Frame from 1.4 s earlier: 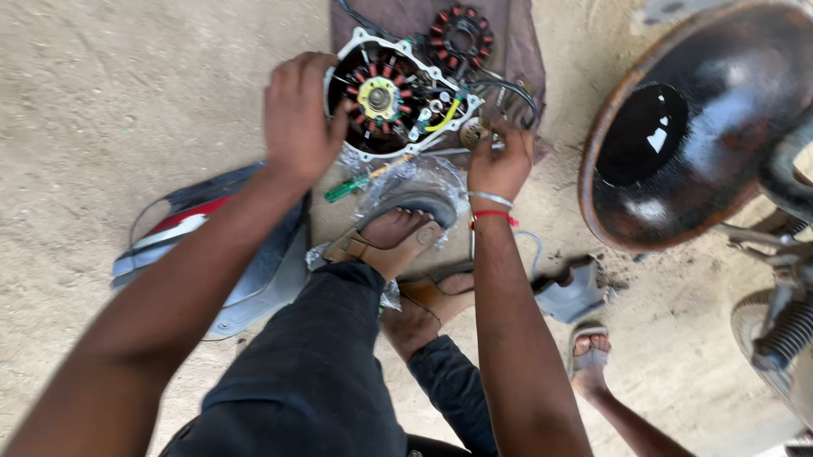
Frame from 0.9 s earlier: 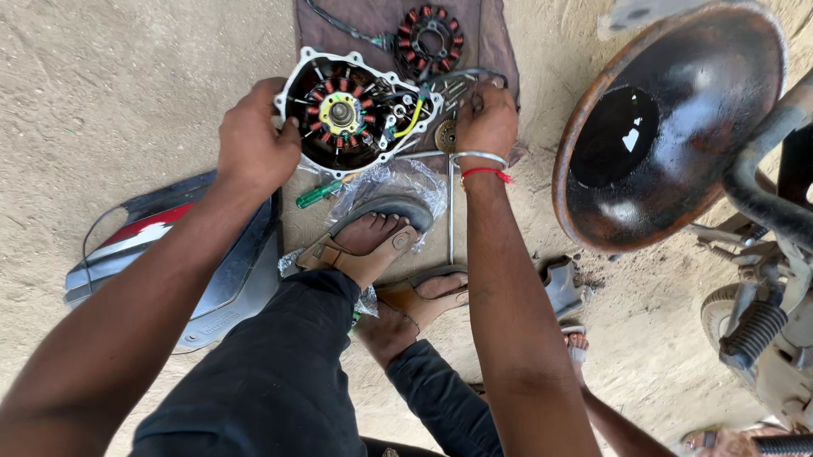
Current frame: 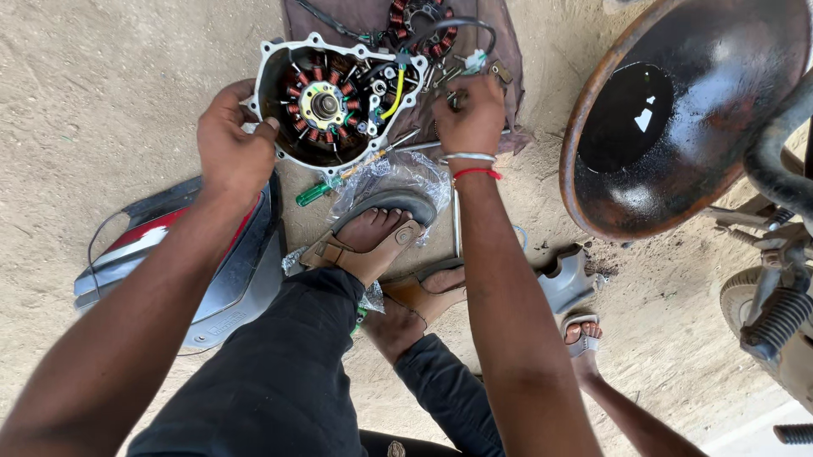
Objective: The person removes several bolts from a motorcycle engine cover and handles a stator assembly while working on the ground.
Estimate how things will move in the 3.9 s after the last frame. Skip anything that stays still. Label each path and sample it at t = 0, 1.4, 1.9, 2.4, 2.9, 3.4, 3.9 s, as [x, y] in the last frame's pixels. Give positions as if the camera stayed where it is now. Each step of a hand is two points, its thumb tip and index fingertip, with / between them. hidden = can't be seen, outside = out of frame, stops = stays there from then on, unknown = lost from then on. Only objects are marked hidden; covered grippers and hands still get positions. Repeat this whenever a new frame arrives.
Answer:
engine cover with stator coil: [333, 104] [276, 60] [278, 62] [280, 67] [282, 68] [317, 87] [371, 120]
handful of short bolts: hidden hidden hidden [494, 103] [490, 122] [486, 140] [456, 169]
left hand: [271, 123]/[262, 88] [222, 100]/[203, 59] [227, 98]/[204, 57] [228, 105]/[205, 64] [230, 107]/[209, 65] [260, 122]/[239, 79] [317, 139]/[297, 103]
right hand: [446, 98]/[455, 88] [483, 58]/[482, 60] [443, 75]/[455, 54] [497, 84]/[496, 76] [442, 77]/[452, 62] [509, 131]/[500, 116] [497, 182]/[470, 128]

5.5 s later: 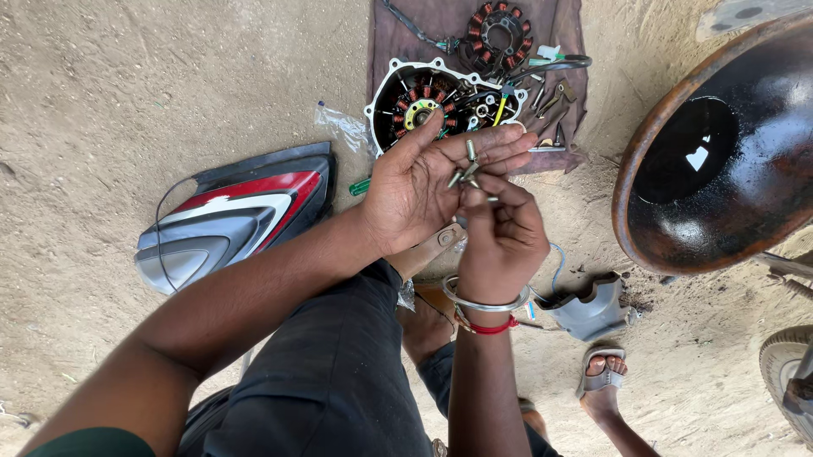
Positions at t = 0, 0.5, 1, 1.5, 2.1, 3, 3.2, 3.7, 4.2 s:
handful of short bolts: [466, 169] [463, 164] [448, 171] [457, 182] [465, 198] [454, 201] [438, 207] [431, 201] [430, 213]
left hand: [431, 110]/[518, 133] [440, 120]/[513, 130] [449, 123]/[507, 134] [448, 120]/[525, 143] [451, 129]/[536, 163] [470, 154]/[530, 168] [457, 171]/[512, 167] [450, 158]/[503, 167] [442, 160]/[502, 184]
right hand: [475, 195]/[484, 181] [520, 222]/[513, 178] [524, 239]/[515, 175] [482, 241]/[563, 217] [485, 222]/[483, 222] [465, 212]/[483, 207] [456, 210]/[469, 209] [449, 236]/[465, 226] [420, 231]/[437, 218]

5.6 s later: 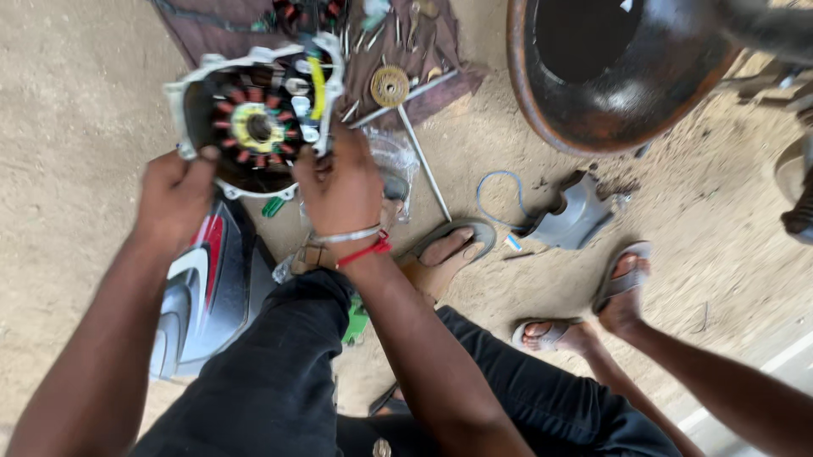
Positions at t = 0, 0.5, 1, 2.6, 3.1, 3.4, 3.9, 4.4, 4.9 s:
engine cover with stator coil: [258, 119] [39, 158] [79, 135] [120, 154] [116, 152] [127, 153] [136, 149] [239, 130] [354, 103]
few long bolts: [362, 38] [362, 38] hidden hidden [365, 109] [403, 81] [414, 81] [426, 81] [403, 150]
left hand: [210, 149]/[214, 182] [25, 226]/[47, 260] [68, 210]/[82, 242] [95, 209]/[110, 241] [99, 209]/[112, 238] [104, 211]/[120, 237] [110, 209]/[124, 234] [185, 176]/[195, 204] [301, 137]/[290, 163]
right hand: [301, 153]/[323, 116] [360, 101]/[358, 95] [267, 25]/[279, 9] [357, 32]/[356, 28] [364, 102]/[356, 99] [400, 83]/[389, 74] [374, 82]/[384, 69] [426, 87]/[422, 65] [400, 155]/[398, 141]

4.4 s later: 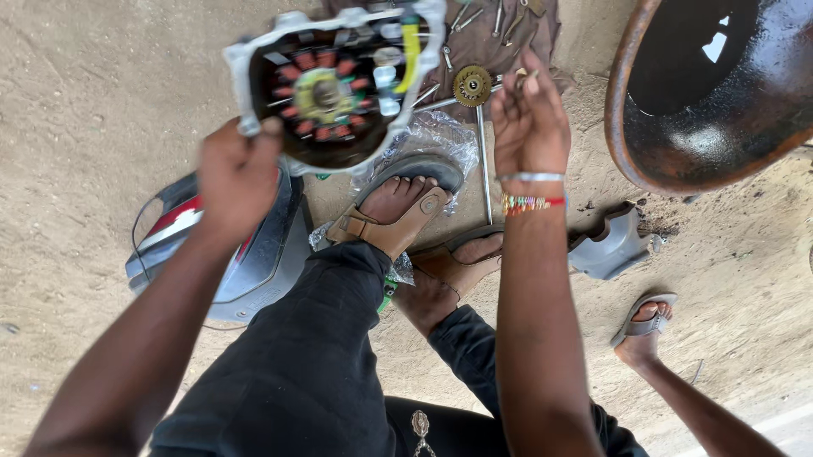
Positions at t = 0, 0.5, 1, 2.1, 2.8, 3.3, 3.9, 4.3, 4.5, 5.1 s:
engine cover with stator coil: [333, 86] [447, 84] [420, 93] [378, 69] [375, 79] [387, 72] [380, 79] stops
few long bolts: [518, 76] [472, 143] [422, 108] [375, 76] hidden hidden hidden hidden hidden hidden
left hand: [274, 122]/[274, 151] [387, 106]/[367, 131] [376, 133]/[367, 158] [369, 121]/[337, 67] [356, 127]/[334, 56] [373, 116]/[349, 44] [370, 123]/[349, 88] [369, 125]/[349, 87] [367, 124]/[344, 77] [369, 125]/[344, 75]
right hand: [531, 82]/[530, 58] [485, 146]/[484, 131] [424, 115]/[430, 101] [385, 82]/[387, 68] [378, 83]/[377, 73] [376, 59]/[387, 52] [376, 75]/[378, 56] [369, 73]/[377, 60] [370, 76]/[371, 60] [375, 78]/[376, 61]

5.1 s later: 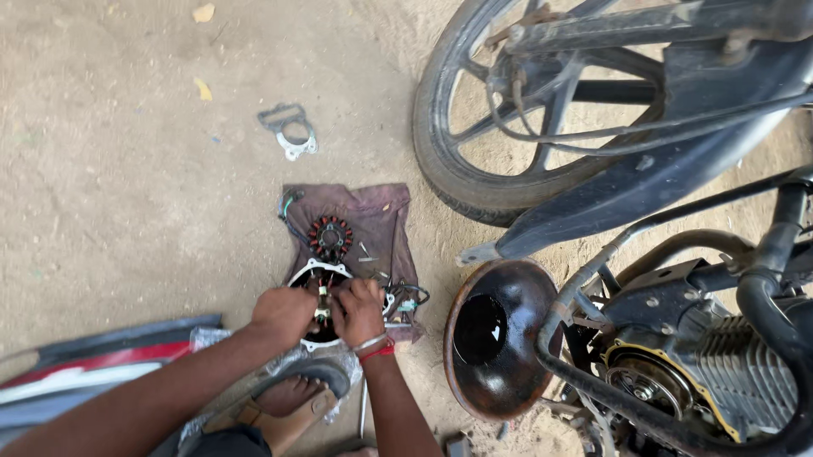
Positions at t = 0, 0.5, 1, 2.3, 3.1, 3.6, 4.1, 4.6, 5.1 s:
engine cover with stator coil: [330, 305] [333, 311] [314, 298] stops
handful of short bolts: hidden hidden [288, 307] [271, 313] [256, 305] [276, 308] [274, 314] [286, 317] [283, 322]
left hand: [312, 327]/[306, 295] [319, 329]/[311, 301] [281, 282]/[313, 284] [263, 281]/[302, 284] [245, 273]/[288, 276] [260, 278]/[304, 282] [267, 283]/[306, 287] [277, 293]/[305, 298] [284, 299]/[297, 305]
right hand: [329, 302]/[333, 294] [330, 300]/[339, 291] [320, 322]/[325, 311] [351, 316]/[354, 311] [305, 303]/[311, 303] [282, 325]/[289, 311] [281, 343]/[291, 331] [305, 339]/[315, 333] [321, 315]/[326, 310]

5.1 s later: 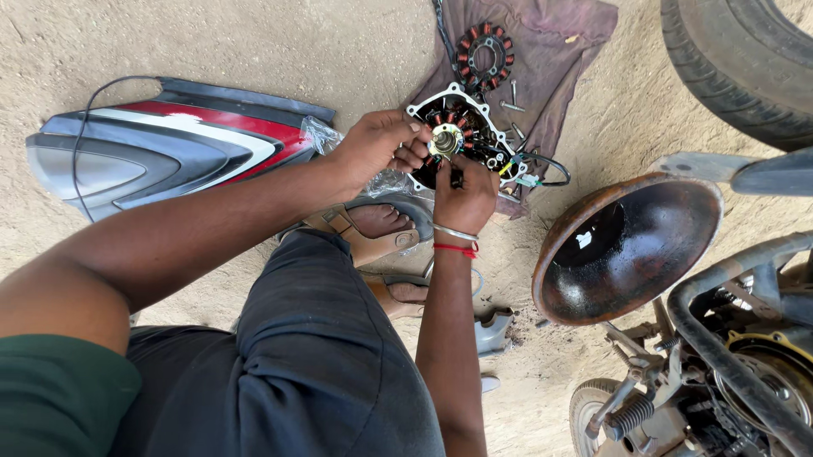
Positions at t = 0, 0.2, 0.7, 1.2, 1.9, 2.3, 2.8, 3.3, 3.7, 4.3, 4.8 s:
left hand: [414, 127]/[426, 141] [417, 135]/[431, 135] [424, 137]/[432, 132] [426, 150]/[427, 142] [429, 144]/[454, 112] [419, 150]/[451, 104] [417, 147]/[448, 105] [421, 147]/[442, 114] [417, 154]/[446, 107] stops
right hand: [447, 162]/[455, 158] [444, 159]/[451, 159] [447, 161]/[453, 160] [445, 161]/[453, 160] [449, 169]/[449, 163] [461, 180]/[472, 175] [447, 167]/[456, 163] [444, 168]/[450, 170] [446, 166]/[451, 171] [446, 164]/[457, 164] [448, 168]/[451, 163]

